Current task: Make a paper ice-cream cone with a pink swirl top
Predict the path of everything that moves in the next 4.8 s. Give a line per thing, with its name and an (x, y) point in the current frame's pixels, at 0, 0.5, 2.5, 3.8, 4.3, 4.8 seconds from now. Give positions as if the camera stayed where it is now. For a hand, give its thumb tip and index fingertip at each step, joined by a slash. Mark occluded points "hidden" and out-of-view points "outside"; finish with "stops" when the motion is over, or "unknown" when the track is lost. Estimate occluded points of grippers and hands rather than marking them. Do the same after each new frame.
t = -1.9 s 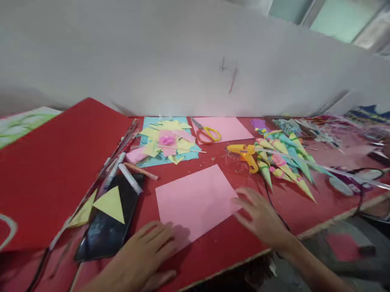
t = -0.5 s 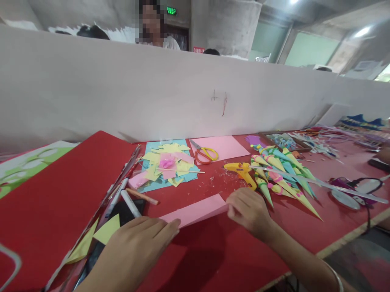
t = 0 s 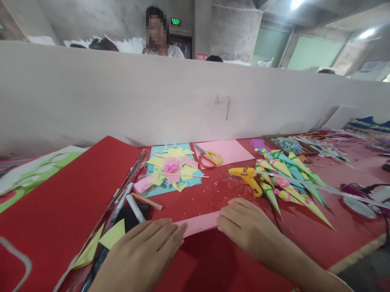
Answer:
pink paper sheet: (199, 224) (210, 244) (209, 231) (210, 242) (219, 200) (230, 218)
left hand: (161, 241)/(188, 233) (195, 236)/(197, 232) unknown
right hand: (222, 224)/(222, 231) (221, 232)/(225, 241) (245, 207)/(246, 219) (200, 271)/(202, 249) (246, 197)/(230, 189) (267, 193)/(251, 173)

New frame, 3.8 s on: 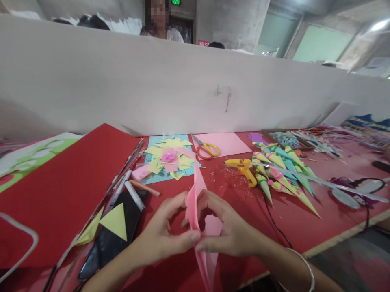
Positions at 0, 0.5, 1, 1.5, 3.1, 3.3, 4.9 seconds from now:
pink paper sheet: (202, 223) (212, 186) (222, 202) (202, 205) (198, 215) (197, 216) (245, 202)
left hand: (201, 231)/(198, 218) (154, 170)/(141, 149) (184, 147)/(184, 160) (184, 144)/(165, 161) (149, 179)/(142, 186) (141, 185)/(135, 191) unknown
right hand: (193, 247)/(195, 228) (238, 184)/(224, 176) (259, 181)/(245, 163) (250, 171)/(243, 185) (246, 184)/(250, 203) (248, 184)/(248, 200) (269, 201)/(268, 213)

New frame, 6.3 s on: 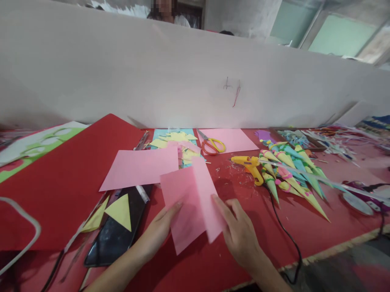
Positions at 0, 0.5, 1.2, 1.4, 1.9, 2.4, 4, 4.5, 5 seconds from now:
pink paper sheet: (193, 203) (195, 205) (202, 213) (203, 214) (204, 217) (204, 218) (198, 224) (201, 214) (199, 208)
left hand: (182, 200)/(188, 199) (194, 202)/(195, 214) (201, 203)/(204, 205) (200, 202)/(205, 207) (202, 204)/(206, 209) (202, 203)/(207, 208) (194, 208)/(193, 220) (198, 209)/(200, 220) unknown
right hand: (227, 218)/(212, 199) (212, 238)/(215, 191) (208, 198)/(202, 193) (208, 198)/(203, 194) (208, 199)/(204, 198) (208, 200)/(204, 200) (214, 193)/(222, 207) (217, 188)/(224, 204) (214, 191)/(222, 205)

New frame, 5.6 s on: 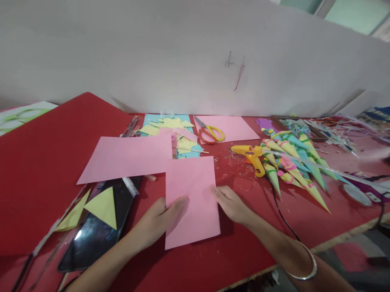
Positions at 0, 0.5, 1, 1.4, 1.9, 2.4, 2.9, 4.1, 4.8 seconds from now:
pink paper sheet: (192, 201) (190, 205) (185, 241) (193, 241) (198, 246) (199, 245) (193, 240) (201, 232) (199, 230)
left hand: (188, 198)/(185, 216) (180, 190)/(180, 189) (189, 210)/(194, 215) (177, 206)/(172, 221) (185, 217)/(182, 216) (192, 213)/(180, 232) (181, 211)/(177, 223) (182, 206)/(174, 224) (182, 210)/(166, 232)
right hand: (210, 187)/(218, 203) (206, 193)/(218, 207) (192, 219)/(208, 229) (199, 213)/(210, 223) (204, 214)/(211, 222) (214, 208)/(215, 215) (210, 208)/(209, 211) (208, 202)/(207, 203) (225, 193)/(222, 195)

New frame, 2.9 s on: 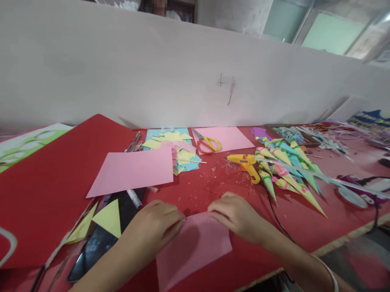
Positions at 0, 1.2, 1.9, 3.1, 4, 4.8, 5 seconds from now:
pink paper sheet: (194, 247) (201, 239) (199, 237) (212, 222) (194, 229) (199, 231) (198, 228)
left hand: (182, 219)/(178, 231) (183, 214)/(175, 232) (182, 217)/(168, 239) (164, 209)/(169, 203) (200, 269)/(203, 228) (205, 239)/(186, 241) (204, 243)/(189, 241)
right hand: (208, 215)/(208, 218) (207, 210)/(207, 211) (223, 200)/(220, 203) (223, 196)/(227, 207) (188, 277)/(197, 233) (188, 257)/(189, 233) (187, 260)/(188, 234)

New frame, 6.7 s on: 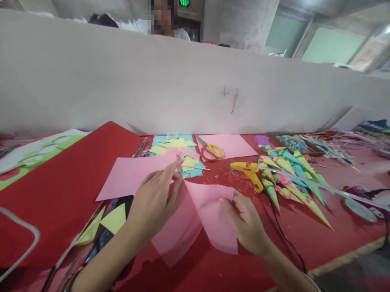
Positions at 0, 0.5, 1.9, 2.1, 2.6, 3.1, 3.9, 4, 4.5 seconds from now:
pink paper sheet: (198, 217) (195, 227) (199, 210) (199, 211) (199, 217) (199, 224) (197, 228) (198, 222) (239, 202)
left hand: (179, 181)/(183, 167) (187, 179)/(172, 194) (170, 202)/(157, 223) (168, 203)/(157, 222) unknown
right hand: (221, 199)/(221, 212) (226, 191)/(226, 205) (229, 195)/(228, 211) (229, 196)/(228, 209) (233, 199)/(229, 208) (234, 197)/(232, 210) (231, 199)/(244, 215) (236, 198)/(243, 215) (248, 195)/(243, 202)

